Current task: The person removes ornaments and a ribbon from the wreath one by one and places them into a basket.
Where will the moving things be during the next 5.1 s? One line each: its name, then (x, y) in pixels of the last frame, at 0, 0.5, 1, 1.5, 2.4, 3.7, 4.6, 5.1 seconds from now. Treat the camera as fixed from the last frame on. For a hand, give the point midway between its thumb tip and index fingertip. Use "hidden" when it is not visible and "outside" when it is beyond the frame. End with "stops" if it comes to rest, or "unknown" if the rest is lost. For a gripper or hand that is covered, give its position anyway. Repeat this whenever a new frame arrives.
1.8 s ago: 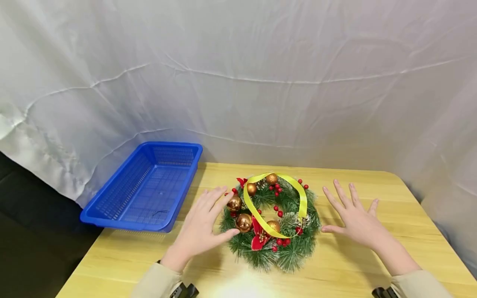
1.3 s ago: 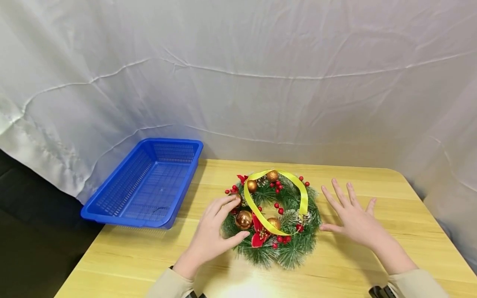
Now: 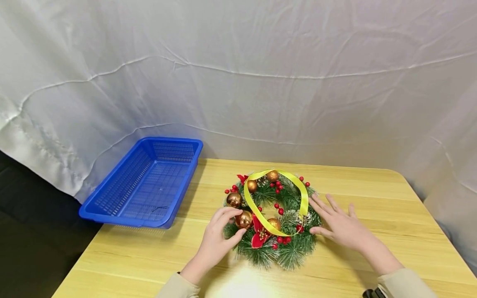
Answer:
large shiny bronze ball ornament: (244, 219) (243, 220) (235, 214) (222, 205) (198, 200) (162, 196) (149, 191) (155, 189)
left hand: (246, 221) (246, 222) (237, 216) (223, 207) (198, 203) (161, 198) (148, 192) (156, 189)

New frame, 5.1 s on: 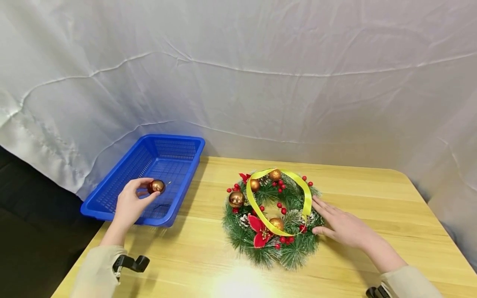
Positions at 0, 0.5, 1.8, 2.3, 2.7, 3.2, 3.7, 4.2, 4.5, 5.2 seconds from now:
large shiny bronze ball ornament: (157, 187) (161, 193) (159, 214) stops
small matte gold ball ornament: (277, 224) (277, 224) (277, 224) (277, 224) (277, 224) (277, 224) (275, 226) (275, 226) (279, 221) (272, 206)
left hand: (158, 187) (162, 191) (185, 180) (230, 190) (271, 207) (285, 220) (285, 226) (284, 228) (287, 222) (278, 207)

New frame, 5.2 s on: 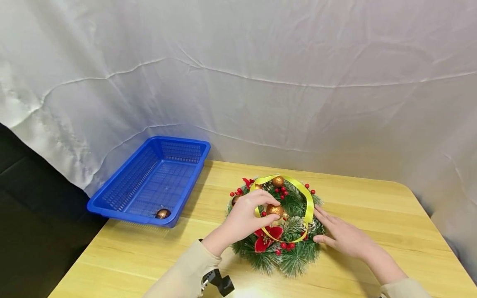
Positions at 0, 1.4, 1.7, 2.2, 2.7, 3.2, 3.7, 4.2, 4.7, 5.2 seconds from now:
small matte gold ball ornament: (274, 211) (233, 192) (221, 191) (201, 190) (184, 188) (162, 184) (157, 188) (155, 192) (131, 209) (131, 209)
left hand: (281, 211) (237, 190) (225, 190) (206, 188) (188, 186) (166, 181) (160, 184) (158, 188) (158, 190) (158, 185)

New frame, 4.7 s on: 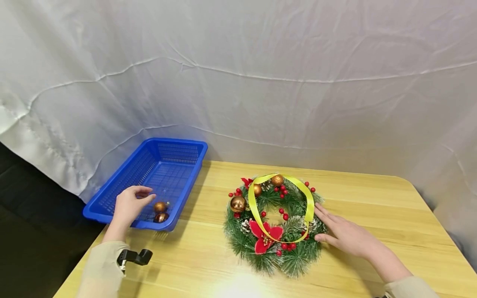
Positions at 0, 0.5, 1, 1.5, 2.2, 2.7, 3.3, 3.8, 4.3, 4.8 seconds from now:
large shiny bronze ball ornament: (238, 204) (238, 204) (238, 204) (238, 204) (238, 203) (240, 203) (239, 203) (231, 201) (224, 195) (219, 188)
left hand: (155, 193) (155, 188) (179, 179) (222, 189) (239, 200) (241, 202) (240, 202) (232, 201) (224, 194) (219, 188)

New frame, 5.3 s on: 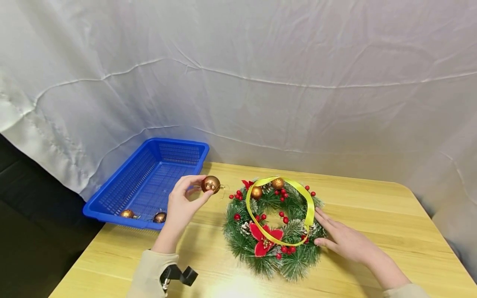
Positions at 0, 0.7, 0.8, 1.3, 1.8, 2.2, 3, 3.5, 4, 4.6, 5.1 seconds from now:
large shiny bronze ball ornament: (211, 185) (192, 184) (189, 184) (180, 186) (167, 187) (163, 189) (162, 187) (165, 188) (168, 195) (172, 207) (172, 207)
left hand: (211, 185) (192, 185) (190, 185) (180, 186) (167, 188) (163, 188) (162, 186) (164, 187) (167, 190) (170, 185) (200, 178)

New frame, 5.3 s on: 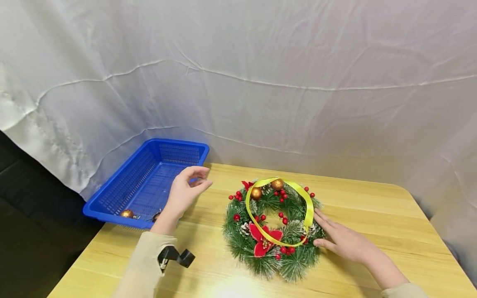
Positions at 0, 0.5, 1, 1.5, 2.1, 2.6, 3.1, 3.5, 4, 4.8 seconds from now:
small matte gold ball ornament: (256, 193) (256, 193) (256, 193) (256, 193) (255, 192) (256, 193) (257, 189) (260, 184) (256, 176) (225, 170)
left hand: (211, 177) (240, 178) (259, 183) (262, 189) (261, 191) (261, 193) (263, 188) (265, 183) (260, 174) (228, 168)

